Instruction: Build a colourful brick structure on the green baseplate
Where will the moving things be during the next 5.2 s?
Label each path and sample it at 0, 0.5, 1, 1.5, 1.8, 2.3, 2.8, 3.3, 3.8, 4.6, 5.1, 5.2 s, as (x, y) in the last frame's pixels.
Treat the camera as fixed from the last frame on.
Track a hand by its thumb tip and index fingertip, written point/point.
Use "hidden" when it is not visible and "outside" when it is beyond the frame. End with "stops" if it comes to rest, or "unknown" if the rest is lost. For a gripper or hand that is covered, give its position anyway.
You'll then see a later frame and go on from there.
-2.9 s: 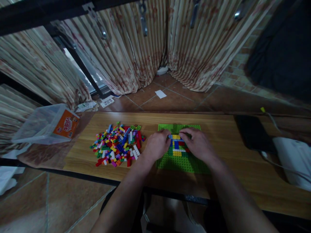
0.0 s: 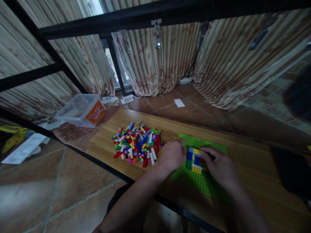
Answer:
lime green brick: (157, 131) hidden hidden hidden (189, 146) (195, 153) (197, 152) (209, 154) stops
left hand: (184, 148)/(185, 141) (165, 134)/(164, 129) (159, 134)/(161, 132) (176, 140)/(181, 136) (188, 147)/(192, 144) (194, 149)/(197, 147) (187, 149)/(190, 149) (187, 148)/(190, 147) (195, 154)/(199, 145) (203, 162)/(206, 153) stops
right hand: (203, 151)/(199, 151) (203, 151)/(199, 151) (206, 151)/(202, 151) (209, 149)/(203, 149) (209, 149)/(203, 147) (196, 155)/(193, 151) (198, 155)/(199, 155) (211, 156)/(210, 154) (207, 155)/(207, 153) (207, 154)/(207, 154) (216, 151)/(214, 149) (214, 151)/(210, 149)

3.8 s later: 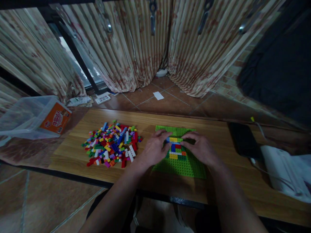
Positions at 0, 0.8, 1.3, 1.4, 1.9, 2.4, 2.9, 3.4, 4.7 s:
left hand: (170, 144)/(173, 134) (178, 149)/(180, 140) (177, 151)/(178, 139) (177, 150)/(178, 139) (177, 149)/(179, 140) (176, 149)/(177, 136) (176, 146)/(176, 134) (178, 142)/(178, 141) (179, 139)/(177, 137)
right hand: (181, 141)/(181, 140) (181, 141)/(181, 141) (187, 136)/(186, 135) (186, 136)/(184, 136) (182, 138)/(180, 140) (181, 139)/(180, 139) (183, 136)/(182, 135) (179, 139)/(177, 136) (180, 141)/(177, 138)

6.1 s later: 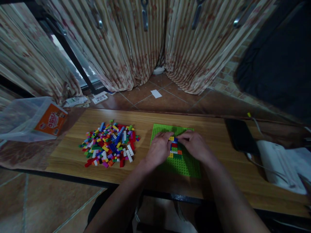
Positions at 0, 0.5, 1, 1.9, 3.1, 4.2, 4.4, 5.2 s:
lime green brick: hidden hidden (189, 138) (138, 146) hidden (143, 147) stops
narrow white brick: (129, 156) (129, 156) (129, 156) (129, 156) (183, 147) (177, 168) (186, 147) (175, 143)
left hand: (170, 141)/(174, 134) (171, 140)/(177, 136) (168, 140)/(174, 132) (101, 128)/(103, 123) (151, 138)/(156, 134) (183, 160)/(181, 146) (168, 141)/(167, 135) (174, 138)/(173, 130)
right hand: (179, 139)/(175, 140) (182, 136)/(177, 136) (187, 141)/(185, 137) (140, 151)/(137, 149) (181, 150)/(182, 148) (178, 172)/(175, 154) (181, 155)/(182, 141) (172, 150)/(173, 136)

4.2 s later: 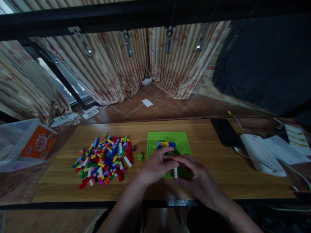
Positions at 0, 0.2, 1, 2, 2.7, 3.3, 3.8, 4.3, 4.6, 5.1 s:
lime green brick: (140, 157) (140, 157) (140, 157) (140, 157) (140, 157) (140, 157) (140, 157) (140, 157) (140, 157) (158, 146)
narrow white brick: (175, 172) (181, 150) (170, 148) stops
left hand: (179, 163)/(176, 150) (163, 147)/(162, 141) (169, 143)/(167, 135) (169, 145)/(170, 141) (169, 145)/(172, 143) (167, 144)/(170, 141) (158, 145)/(162, 139) (156, 142)/(159, 136) (133, 131)/(135, 127) (134, 135)/(137, 131)
right hand: (176, 176)/(172, 159) (177, 159)/(176, 145) (169, 155)/(168, 142) (174, 154)/(173, 141) (170, 153)/(169, 144) (173, 150)/(173, 138) (176, 142)/(173, 139) (176, 139)/(174, 136) (168, 139)/(166, 137) (141, 162)/(134, 161)

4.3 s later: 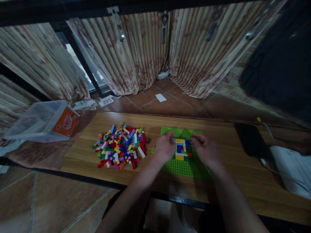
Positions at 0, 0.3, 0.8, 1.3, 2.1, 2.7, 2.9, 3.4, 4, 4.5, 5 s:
lime green brick: (153, 150) (153, 150) (173, 143) (195, 134) (188, 140) stops
left hand: (171, 138)/(175, 132) (150, 123)/(152, 120) (151, 127)/(153, 124) (158, 130)/(161, 129) (180, 142)/(184, 137) (182, 148)/(188, 142) (181, 148)/(187, 141) (170, 136)/(174, 128) (131, 124)/(134, 120) (129, 130)/(132, 124) (131, 135)/(133, 131)
right hand: (192, 138)/(190, 135) (187, 136)/(184, 134) (154, 154)/(147, 152) (195, 137)/(192, 134) (189, 142)/(185, 140) (188, 142)/(185, 140) (188, 142)/(185, 139) (197, 134)/(192, 135) (195, 136)/(191, 137) stops

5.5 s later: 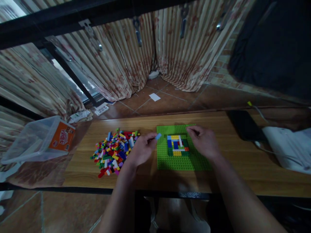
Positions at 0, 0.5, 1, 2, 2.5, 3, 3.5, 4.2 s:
narrow light blue brick: (158, 137) (170, 141) (169, 143) (149, 155) (153, 155) stops
dark blue brick: hidden hidden hidden hidden (152, 142) (153, 146) (152, 142) (165, 147)
left hand: (156, 140)/(161, 138) (168, 142)/(171, 145) (169, 142)/(168, 150) (127, 146)/(127, 145) (154, 142)/(154, 141) (154, 145)/(153, 143) (155, 143)/(155, 139) (167, 147)/(166, 143)
right hand: (189, 129)/(185, 130) (184, 132)/(180, 132) (169, 146)/(167, 144) (153, 152)/(150, 149) (152, 147)/(151, 144) (157, 144)/(154, 146) (156, 147)/(153, 138) (162, 153)/(160, 146)

